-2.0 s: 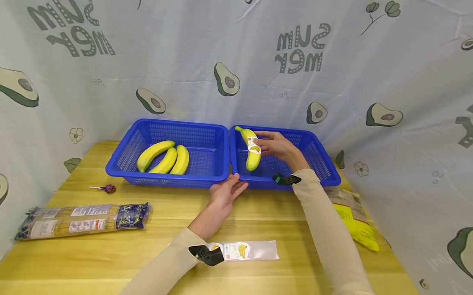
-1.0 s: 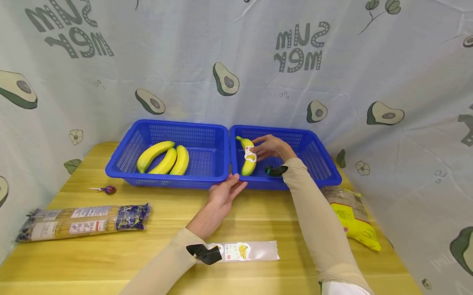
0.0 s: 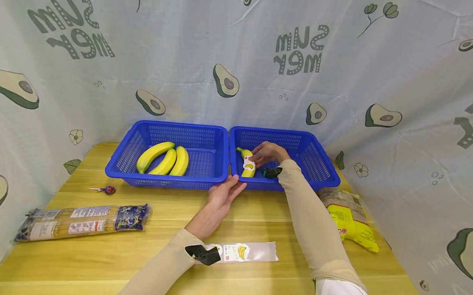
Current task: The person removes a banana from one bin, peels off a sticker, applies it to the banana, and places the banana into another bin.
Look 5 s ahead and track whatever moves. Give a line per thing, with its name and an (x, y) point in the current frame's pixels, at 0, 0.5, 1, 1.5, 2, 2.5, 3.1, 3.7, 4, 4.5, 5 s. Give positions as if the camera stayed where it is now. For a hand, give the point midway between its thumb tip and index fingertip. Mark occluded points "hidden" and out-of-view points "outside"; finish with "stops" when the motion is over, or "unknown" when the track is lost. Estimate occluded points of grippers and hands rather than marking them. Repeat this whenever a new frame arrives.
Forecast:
left hand: (244, 178) (244, 178) (243, 178) (245, 178) (244, 181) (235, 191) (212, 194) (178, 187) (162, 184) (135, 179) (118, 170)
right hand: (259, 157) (259, 154) (259, 150) (256, 144) (252, 138) (237, 133) (212, 129) (198, 132) (196, 136) (196, 144) (196, 149)

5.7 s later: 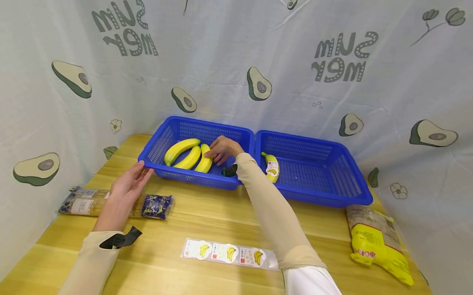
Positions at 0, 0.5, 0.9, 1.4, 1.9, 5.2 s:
yellow banana: (206, 159) (203, 159) (208, 157) (216, 144) (226, 137) (255, 217)
right hand: (214, 153) (213, 154) (215, 153) (221, 134) (229, 127) (255, 219)

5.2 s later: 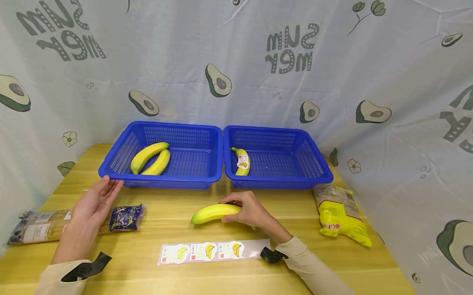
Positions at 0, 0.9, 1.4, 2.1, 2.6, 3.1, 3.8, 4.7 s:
white sticker backing strip: (216, 252) (216, 252) (216, 252) (217, 251) (217, 253) (216, 254) (220, 233) (221, 228)
white banana-print sticker: (231, 250) (231, 250) (231, 250) (231, 250) (231, 253) (230, 253) (233, 229) (233, 225)
left hand: (117, 176) (199, 221) (222, 243) (219, 254) (217, 258) (221, 255) (228, 236) (230, 226)
right hand: (228, 213) (229, 212) (229, 213) (229, 212) (230, 213) (230, 209) (234, 228) (237, 224)

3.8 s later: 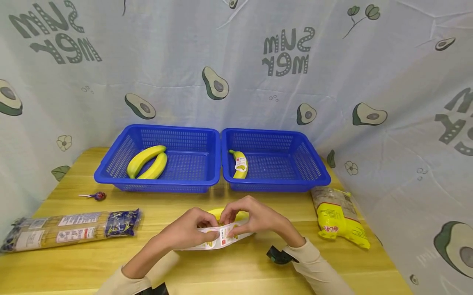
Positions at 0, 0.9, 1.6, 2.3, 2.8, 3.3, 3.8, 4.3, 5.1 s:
white sticker backing strip: (219, 237) (219, 232) (218, 228) (217, 224) (222, 237) (221, 249) (221, 255) stops
white banana-print sticker: (231, 233) (232, 229) (230, 227) (232, 224) (234, 222) (231, 223) (229, 220) (229, 221) (226, 214)
left hand: (227, 240) (228, 229) (226, 225) (223, 223) (226, 236) (224, 251) (219, 251) (226, 218) (223, 211)
right hand: (233, 232) (235, 228) (239, 224) (244, 220) (247, 219) (242, 220) (239, 216) (237, 216) (238, 210)

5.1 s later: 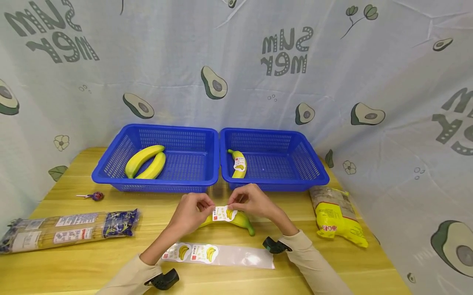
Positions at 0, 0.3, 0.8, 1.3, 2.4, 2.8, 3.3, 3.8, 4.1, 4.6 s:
yellow banana: (224, 216) (224, 216) (224, 216) (223, 215) (224, 214) (225, 215) (226, 216) (234, 220) (239, 219) (256, 206)
white banana-print sticker: (225, 214) (224, 214) (223, 215) (222, 213) (223, 214) (224, 214) (224, 215) (231, 218) (237, 217) (254, 202)
left hand: (222, 211) (221, 211) (220, 211) (223, 213) (219, 222) (218, 224) (220, 222) (226, 218) (227, 213) (229, 206)
right hand: (237, 209) (236, 210) (235, 208) (233, 213) (236, 216) (237, 218) (239, 212) (235, 211) (240, 211) (258, 193)

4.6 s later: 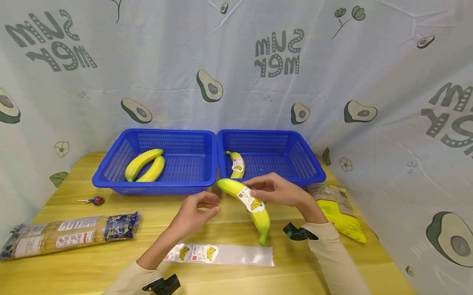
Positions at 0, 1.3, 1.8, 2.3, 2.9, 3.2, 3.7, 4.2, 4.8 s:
yellow banana: (251, 202) (253, 151) (252, 149) (249, 155) (248, 161) stops
white banana-print sticker: (251, 201) (254, 149) (252, 147) (250, 153) (249, 159) (249, 160) stops
left hand: (227, 206) (235, 183) stops
right hand: (255, 191) (263, 142) (261, 141) (259, 148) (259, 155) (258, 156) stops

